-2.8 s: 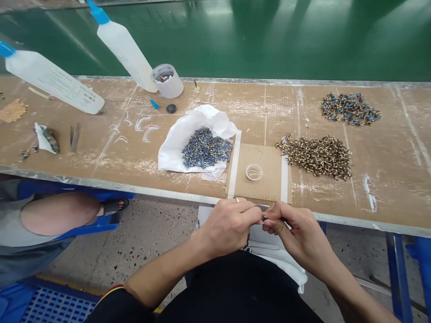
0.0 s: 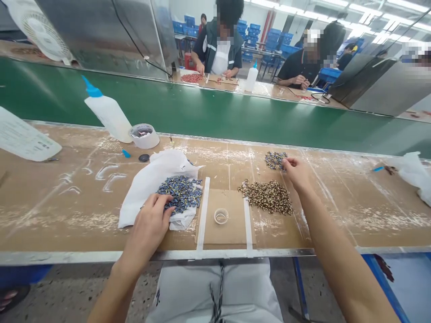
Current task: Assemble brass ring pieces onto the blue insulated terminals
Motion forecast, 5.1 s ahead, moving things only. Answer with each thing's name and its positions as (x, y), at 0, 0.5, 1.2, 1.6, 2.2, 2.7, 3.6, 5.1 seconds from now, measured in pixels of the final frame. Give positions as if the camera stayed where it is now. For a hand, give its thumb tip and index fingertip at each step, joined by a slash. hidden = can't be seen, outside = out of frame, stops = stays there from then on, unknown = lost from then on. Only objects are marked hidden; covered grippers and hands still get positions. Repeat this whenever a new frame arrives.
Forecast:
thin wooden toothpick: (222, 216) (222, 216) (222, 216) (222, 216) (222, 216) (222, 216) (221, 222) (221, 237)
left hand: (173, 206)/(174, 202) (167, 204)/(168, 206) (183, 236)/(186, 232) (187, 238)/(189, 242) (188, 240)/(199, 240) (218, 247)/(224, 248) (217, 246)/(219, 244) (218, 246)/(220, 244)

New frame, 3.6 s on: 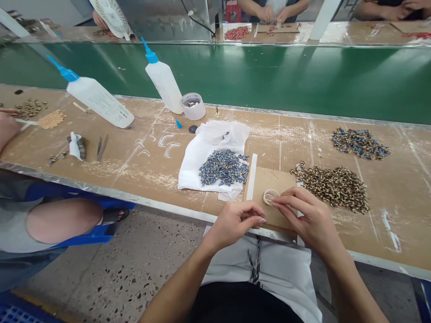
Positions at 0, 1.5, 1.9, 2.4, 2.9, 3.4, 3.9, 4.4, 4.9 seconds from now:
thin wooden toothpick: (273, 199) (272, 214) (271, 215) (271, 215) (272, 215) (274, 195) stops
right hand: (279, 205)/(273, 204) (282, 212)/(278, 211) (279, 214)/(275, 215) (279, 217)/(274, 217) (285, 217)/(279, 215) (293, 204)/(289, 193) (330, 202)/(335, 206) (329, 211)/(324, 211) (334, 220)/(326, 209)

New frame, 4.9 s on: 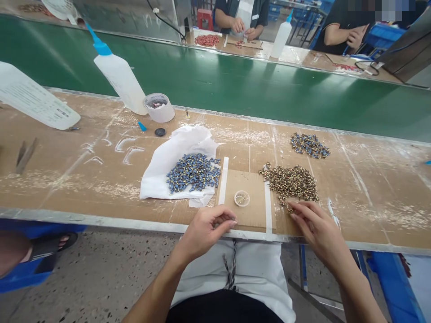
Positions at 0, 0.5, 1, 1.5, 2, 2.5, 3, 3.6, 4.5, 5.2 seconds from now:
blue insulated terminal: (235, 221) (238, 226) (253, 235) (253, 245) (252, 250) (245, 260) (249, 247) (251, 250) (254, 250) (256, 257)
small brass ring piece: hidden (295, 226) (259, 234) (258, 243) (256, 250) (248, 259) (253, 245) (254, 248) (259, 249) (259, 255)
left hand: (235, 223)/(236, 224) (238, 230)/(242, 227) (252, 240)/(254, 239) (249, 244)/(253, 248) (244, 249)/(246, 264) (232, 257)/(239, 271) (248, 249)/(248, 253) (247, 249)/(247, 263) (255, 254)/(254, 270) (256, 251)/(252, 283)
right hand: (295, 216)/(289, 206) (297, 230)/(296, 226) (264, 240)/(265, 235) (261, 250)/(264, 258) (257, 254)/(264, 267) (250, 260)/(257, 275) (257, 249)/(258, 253) (257, 250)/(259, 259) (265, 252)/(262, 255) (261, 258)/(256, 257)

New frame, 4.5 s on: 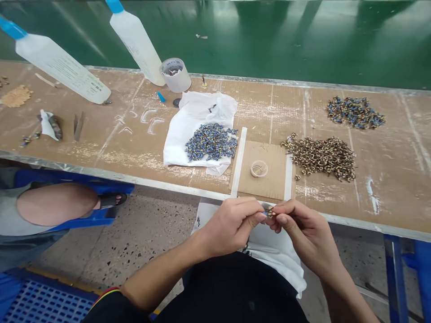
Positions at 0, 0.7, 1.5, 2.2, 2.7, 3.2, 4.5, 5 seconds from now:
blue insulated terminal: (265, 214) (266, 219) (292, 198) hidden hidden hidden hidden hidden
small brass ring piece: (271, 214) (270, 219) (296, 197) hidden hidden hidden hidden hidden
blue insulated terminal: hidden hidden hidden hidden (200, 147) (219, 166) (235, 184) (232, 181)
left hand: (265, 217)/(264, 230) (267, 214)/(261, 240) (244, 195)/(243, 202) (204, 147)/(207, 150) (200, 143)/(197, 146) (220, 166)/(211, 169) (233, 183)/(240, 188) (230, 183)/(237, 184)
right hand: (277, 217)/(273, 219) (272, 222)/(266, 220) (298, 202)/(294, 196) (371, 141)/(365, 140) unknown

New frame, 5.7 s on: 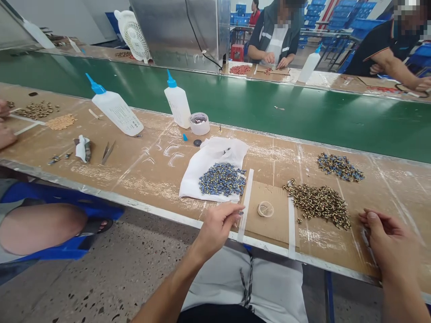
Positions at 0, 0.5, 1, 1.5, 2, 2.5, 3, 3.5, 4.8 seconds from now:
blue insulated terminal: (241, 212) (245, 216) (249, 221) (255, 223) (255, 224) (256, 226) (257, 224) (256, 224) (257, 228)
thin wooden toothpick: (267, 209) (267, 209) (267, 209) (267, 209) (267, 207) (268, 208) (269, 217) (263, 221) (271, 209)
left hand: (238, 215)/(246, 211) (243, 217)/(248, 218) (249, 222)/(251, 225) (256, 225)/(257, 226) (256, 227)/(255, 228) stops
right hand: (367, 215)/(366, 211) (367, 214)/(366, 210) (387, 218)/(384, 210) (276, 207)/(273, 202) (273, 205)/(267, 208) (273, 206)/(270, 209) (279, 215)/(276, 213) (271, 219)/(269, 216) (277, 210)/(274, 210)

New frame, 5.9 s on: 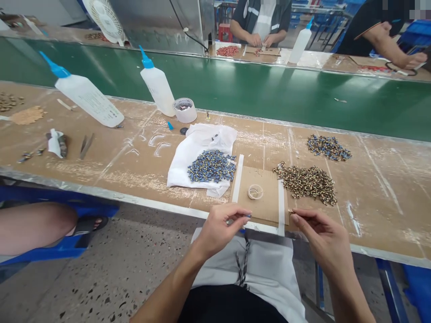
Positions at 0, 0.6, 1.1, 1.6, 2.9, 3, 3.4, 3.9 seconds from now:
blue insulated terminal: (249, 215) (267, 272) outside (263, 314) (255, 210) (255, 213) (257, 222) (255, 222)
small brass ring piece: (291, 212) (273, 268) outside (268, 307) (260, 212) (260, 214) (260, 222) (258, 222)
left hand: (248, 219)/(251, 216) (266, 277)/(270, 274) outside (258, 310)/outside (253, 208)/(256, 215) (253, 210)/(257, 219) (250, 216)/(256, 226) (250, 218)/(254, 229)
right hand: (292, 218)/(291, 213) (277, 277)/(276, 272) outside (269, 310)/outside (261, 215)/(259, 212) (261, 218)/(259, 215) (261, 226)/(263, 232) (260, 224)/(261, 231)

